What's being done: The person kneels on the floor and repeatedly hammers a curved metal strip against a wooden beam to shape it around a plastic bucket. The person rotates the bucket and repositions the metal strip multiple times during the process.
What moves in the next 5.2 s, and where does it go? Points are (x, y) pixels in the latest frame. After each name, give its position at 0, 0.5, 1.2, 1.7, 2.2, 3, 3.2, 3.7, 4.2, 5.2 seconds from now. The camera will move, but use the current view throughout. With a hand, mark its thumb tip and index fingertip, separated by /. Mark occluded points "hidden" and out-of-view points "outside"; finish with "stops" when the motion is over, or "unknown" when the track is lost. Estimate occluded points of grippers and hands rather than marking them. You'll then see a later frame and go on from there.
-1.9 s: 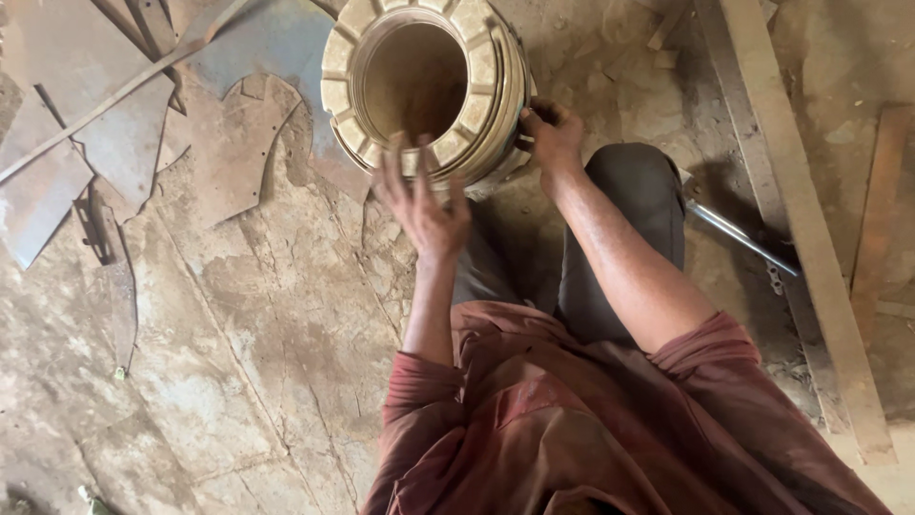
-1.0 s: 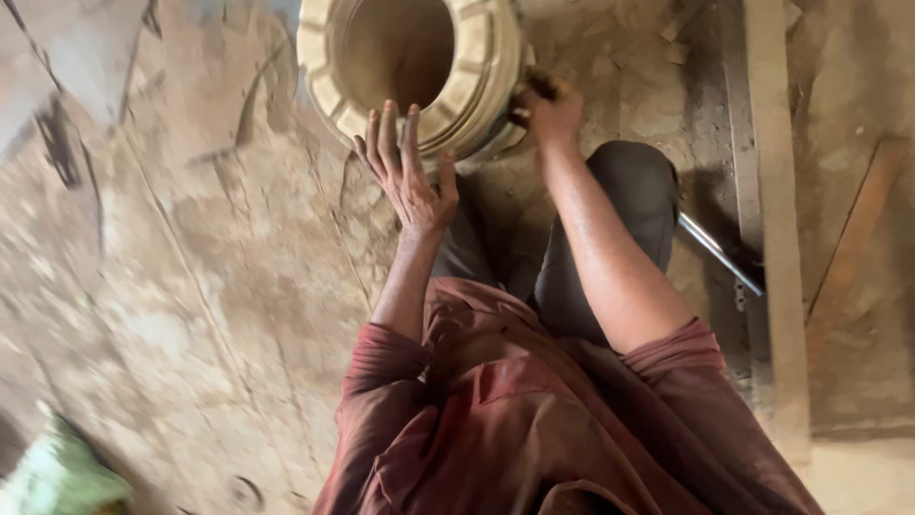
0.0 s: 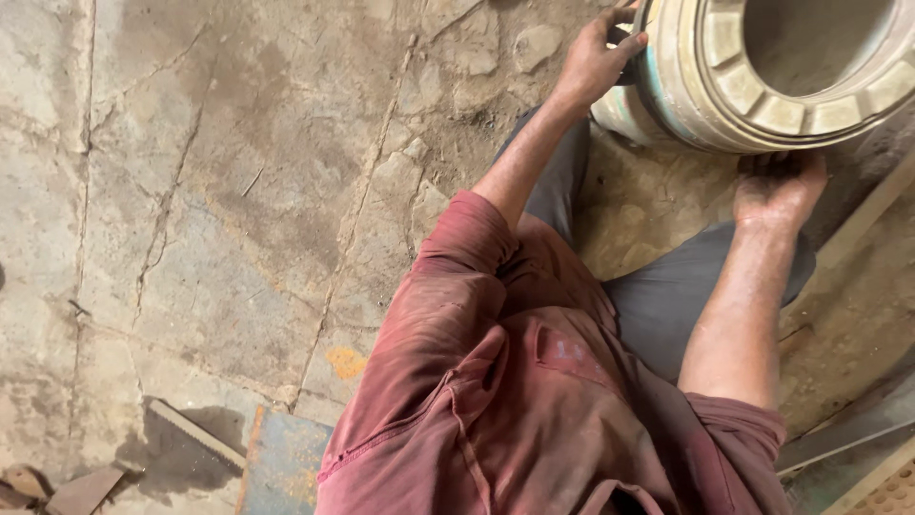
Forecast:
curved metal strip: (686, 145) (703, 179) (902, 364) (901, 338) (880, 300) (885, 290) (868, 284) (830, 281) (834, 288) (848, 291)
steel-handled hammer: (663, 288) (663, 288) (663, 288) (663, 288) (663, 288) (630, 287) (696, 310) (772, 311) (774, 325) (747, 308)
left hand: (645, 32)/(637, 12) (671, 51)/(666, 10) outside outside (891, 285)/(910, 264) (848, 270)/outside (834, 266)/(884, 267) (810, 264)/(835, 263) (805, 270)/(847, 268) (818, 271)/(861, 269)
right hand: (822, 135)/(804, 132) (812, 147)/(812, 127) outside outside (789, 298)/(812, 296) (648, 304)/(641, 301) (716, 332)/(717, 327) (794, 320)/(843, 326) (776, 324)/(815, 331) (763, 317)/(798, 314)

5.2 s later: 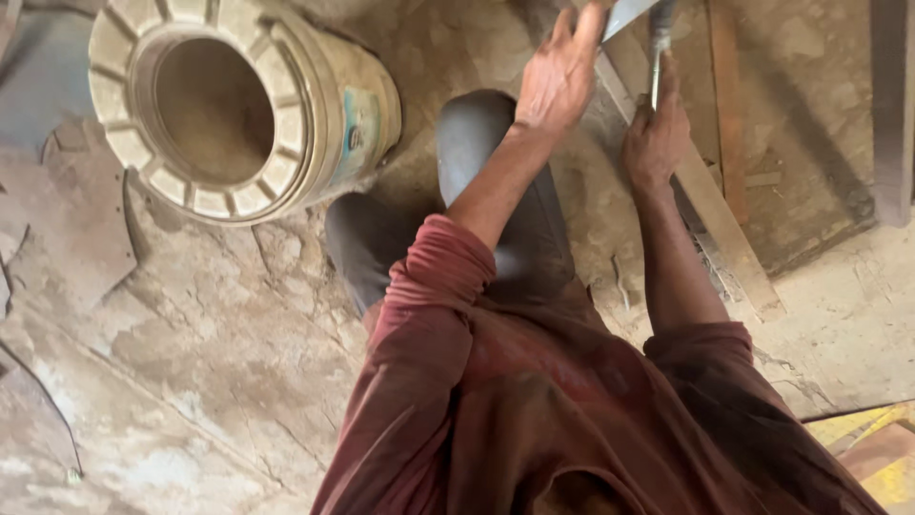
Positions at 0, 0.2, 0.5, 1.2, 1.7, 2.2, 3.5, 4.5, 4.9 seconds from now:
curved metal strip: (626, 14) (613, 13) (614, 14) (615, 9) (611, 14) outside (392, 291) (387, 181) (342, 223)
steel-handled hammer: (658, 69) (643, 49) (694, 47) (645, 44) (657, 48) (657, 79) hidden hidden hidden
left hand: (579, 42)/outside (581, 40)/outside (579, 33)/(588, 5) (580, 33)/outside (579, 33)/(593, 1) (566, 24)/outside (234, 330)/(241, 296) (259, 187)/(261, 177) (250, 233)/(245, 223)
right hand: (641, 95)/(662, 51) (637, 92)/(659, 53) (674, 76)/(703, 47) (638, 94)/(663, 49) (642, 89)/(667, 51) (636, 127)/(668, 84) (402, 196)/(408, 145) (390, 87)/(375, 64) (357, 120)/(345, 102)

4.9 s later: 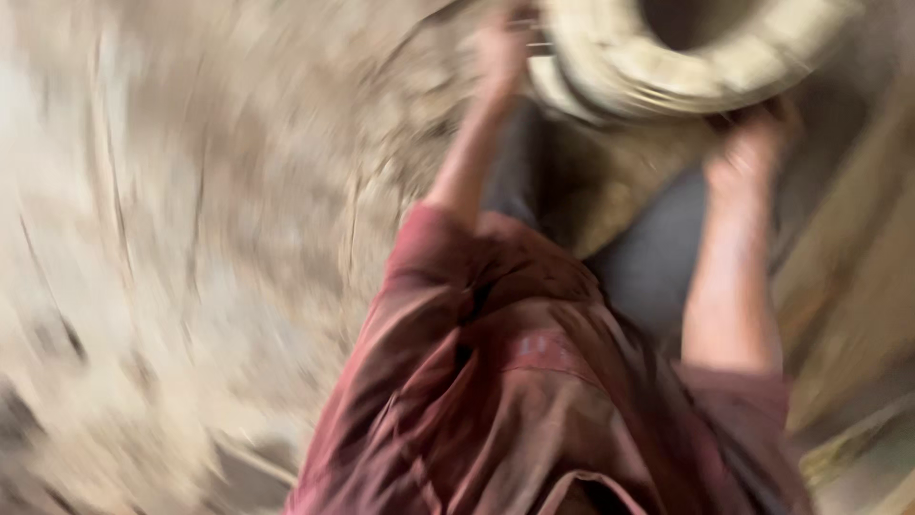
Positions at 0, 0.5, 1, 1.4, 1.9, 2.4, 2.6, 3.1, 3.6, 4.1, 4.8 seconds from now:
curved metal strip: (600, 112) (634, 104) (627, 102) (634, 103) (611, 117) (644, 111) (647, 105) (711, 256) outside (844, 230) (845, 234)
steel-handled hammer: hidden (751, 293) (751, 293) (751, 293) (751, 293) (751, 293) (751, 293) (751, 293) (751, 293) (655, 320) (826, 280)
left hand: (529, 18)/(535, 7) (503, 4)/outside (506, 6)/outside (515, 11)/outside (534, 18)/(527, 4) (589, 7)/outside outside (624, 89)/(621, 45) (877, 237)/outside (802, 230)/(850, 204) (799, 215)/(836, 196)
right hand: (761, 81)/(754, 59) (720, 57)/(734, 34) (743, 57)/(752, 34) (745, 59)/(752, 39) (749, 89)/(755, 65) (807, 84)/(789, 54) (814, 81)/(798, 50) (863, 249)/(866, 230) (905, 307)/outside (641, 333)/(654, 335) (811, 282)/(802, 284)

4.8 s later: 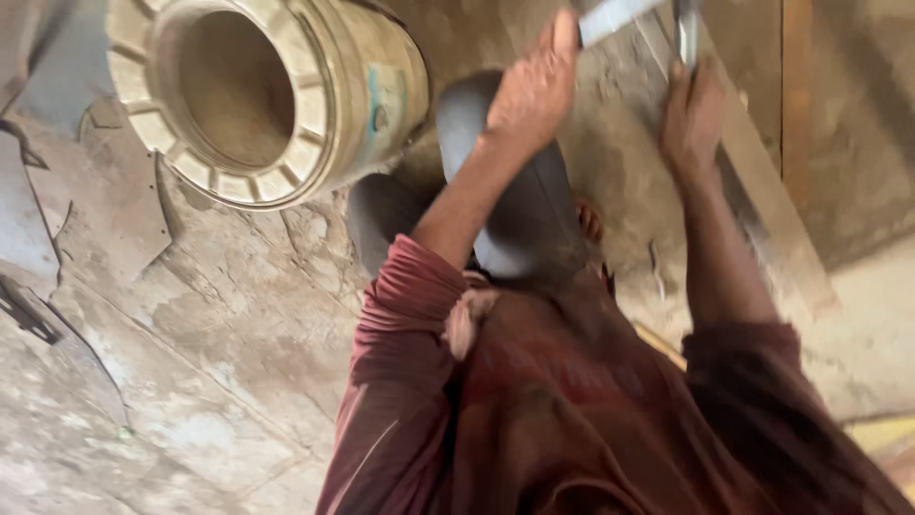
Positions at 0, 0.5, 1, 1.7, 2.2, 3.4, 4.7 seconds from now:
curved metal strip: (615, 14) (614, 10) (649, 15) outside (607, 114) (395, 254) (400, 208)
steel-handled hammer: (688, 36) (662, 27) (685, 50) (658, 26) (614, 220) hidden hidden
left hand: (559, 51)/(560, 5) (576, 52)/(579, 12) (588, 44)/(591, 15) (586, 25)/outside (480, 92)/(475, 74) (253, 269)/(256, 245) (270, 214)/(262, 199)
right hand: (678, 52)/(686, 52) (668, 61)/(676, 66) (661, 65)/(662, 75) (657, 67)/(657, 76) (601, 190)/(618, 107) (389, 186)/(414, 135) (385, 108)/(376, 59)

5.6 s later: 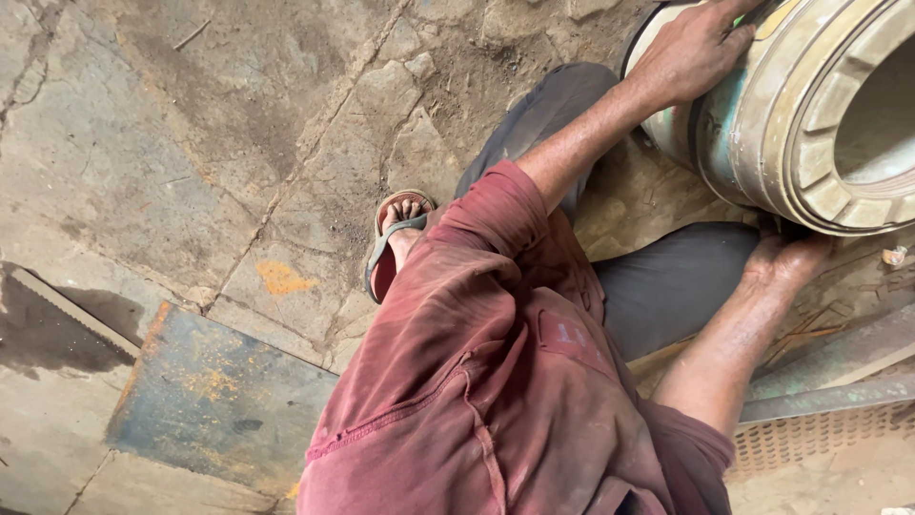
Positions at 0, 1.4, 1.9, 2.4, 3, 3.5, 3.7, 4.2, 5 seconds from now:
curved metal strip: (708, 179) (684, 191) (680, 192) (673, 197) (685, 163) (704, 186) (708, 178) (726, 192) (662, 169)
left hand: (746, 31)/outside (715, 102)/(721, 57) (707, 100)/(714, 55) (699, 95)/(708, 55) (689, 61)/(679, 56) (660, 60)/(664, 20) (654, 44)/(655, 6) (676, 71)/(669, 32) (683, 67)/(674, 43)
right hand: (840, 215)/(828, 183) (831, 235)/(811, 194) (824, 229)/(806, 192) (827, 236)/(808, 192) (837, 209)/(816, 169) (803, 188)/(797, 170) (819, 186)/(813, 171) (826, 195)/(836, 181) (794, 207)/(812, 194)

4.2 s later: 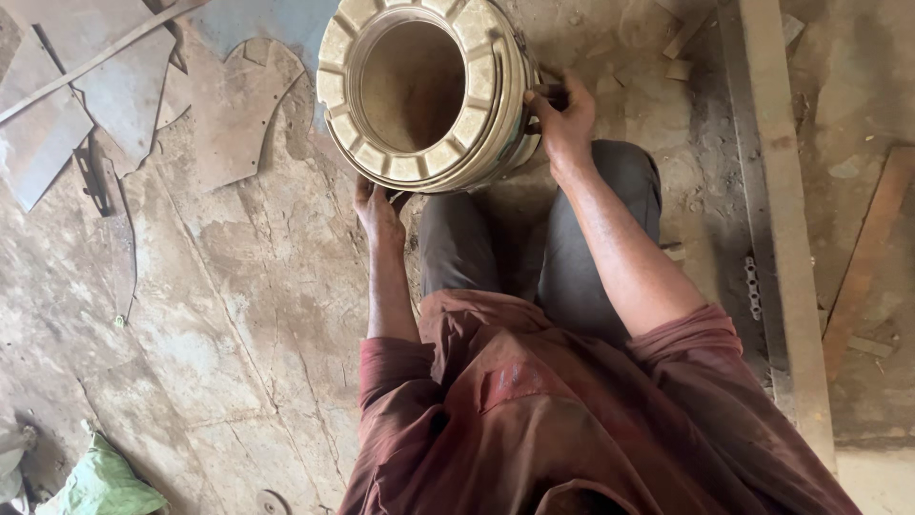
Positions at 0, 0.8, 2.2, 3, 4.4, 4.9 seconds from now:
curved metal strip: (508, 160) (467, 195) (544, 147) (505, 172) (513, 155) (451, 178)
left hand: (384, 171)/(370, 161) (387, 165)/(387, 153) (413, 129)/(388, 111) (411, 142)/(408, 128) (378, 132)/(367, 125) (368, 158)/(360, 141)
right hand: (530, 94)/(533, 74) (561, 104)/(575, 73) (611, 85)/(590, 68) (602, 94)/(582, 77) (597, 87)/(582, 67) (529, 84)/(529, 69)

